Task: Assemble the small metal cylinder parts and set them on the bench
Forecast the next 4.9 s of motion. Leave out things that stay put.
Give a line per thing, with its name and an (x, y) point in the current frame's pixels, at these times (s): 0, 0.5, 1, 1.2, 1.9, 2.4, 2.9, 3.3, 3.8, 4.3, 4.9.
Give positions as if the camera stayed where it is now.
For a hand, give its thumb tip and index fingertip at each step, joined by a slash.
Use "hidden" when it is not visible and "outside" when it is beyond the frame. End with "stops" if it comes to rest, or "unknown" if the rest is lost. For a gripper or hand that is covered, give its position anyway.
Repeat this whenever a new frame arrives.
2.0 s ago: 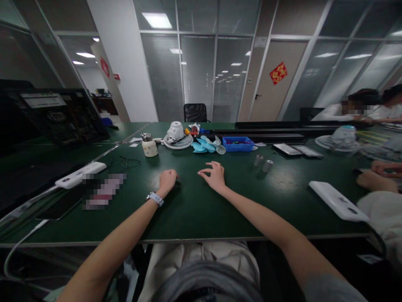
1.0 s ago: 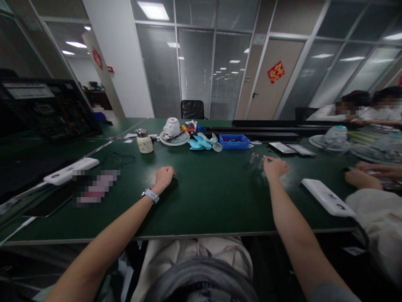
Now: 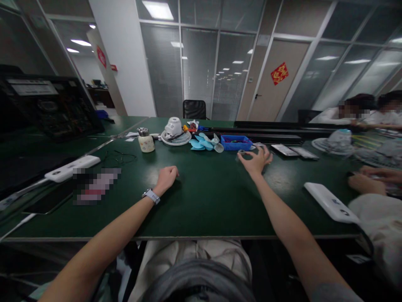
small metal cylinder: (247, 156) (196, 172) (198, 177) (198, 177) (197, 174) (248, 154) (257, 161) stops
left hand: (176, 170)/(179, 176) (194, 171)/(192, 161) (193, 171)/(195, 163) (194, 171)/(195, 170) (185, 175)/(185, 170) (186, 170)/(185, 167) (181, 166)/(182, 165) (175, 163)/(176, 162) (176, 165)/(178, 162) (178, 167)/(180, 165) (178, 168)/(180, 167)
right hand: (240, 155)/(244, 155) (192, 177)/(194, 173) (189, 180)/(193, 175) (189, 180)/(193, 175) (192, 179)/(197, 175) (241, 154)/(247, 152) (255, 159)/(262, 160) (220, 161)/(222, 156) (184, 175)/(185, 174) (263, 154)/(263, 155) (260, 154)/(262, 155)

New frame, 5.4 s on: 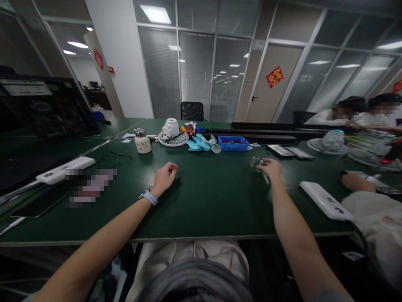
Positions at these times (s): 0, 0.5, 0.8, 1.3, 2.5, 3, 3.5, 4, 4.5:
small metal cylinder: (262, 164) (200, 172) (196, 177) (193, 178) (203, 175) (201, 176) (263, 159) (263, 162) (262, 166)
left hand: (176, 170)/(178, 168) (189, 172)/(187, 164) (192, 174)/(190, 166) (183, 169)/(179, 161) (176, 168)/(179, 166) (177, 169)/(179, 166) (178, 170)/(180, 167) (174, 168)/(178, 166) (170, 166)/(176, 170)
right hand: (257, 166)/(264, 160) (195, 178)/(198, 162) (188, 184)/(190, 168) (187, 184)/(191, 173) (204, 167)/(200, 170) (197, 175)/(199, 171) (256, 158)/(264, 156) (256, 157)/(269, 150) (179, 178)/(181, 177)

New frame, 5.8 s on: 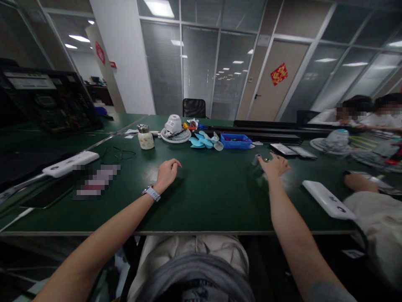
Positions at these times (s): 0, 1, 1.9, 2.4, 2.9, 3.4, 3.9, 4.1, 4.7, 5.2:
small metal cylinder: (256, 160) (199, 174) (196, 176) (195, 176) (256, 155) (256, 157) stops
left hand: (176, 164)/(181, 167) (190, 168)/(191, 163) (184, 163)/(178, 161) (183, 176)/(181, 171) (179, 162)/(178, 168) (174, 162)/(177, 167) (176, 162)/(176, 169) stops
right hand: (262, 157)/(271, 155) (198, 173)/(203, 170) (190, 180)/(197, 176) (190, 182)/(196, 176) (250, 153)/(256, 153) (251, 152)/(258, 149) (176, 191)/(174, 180) (176, 191)/(175, 179) (249, 154)/(254, 148) (252, 160)/(257, 155)

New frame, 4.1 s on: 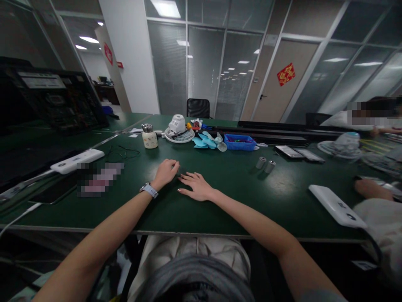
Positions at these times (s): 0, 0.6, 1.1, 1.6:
right hand: (178, 191)/(177, 179) (253, 155)/(259, 150) (255, 161)/(261, 157) (256, 162)/(260, 159)

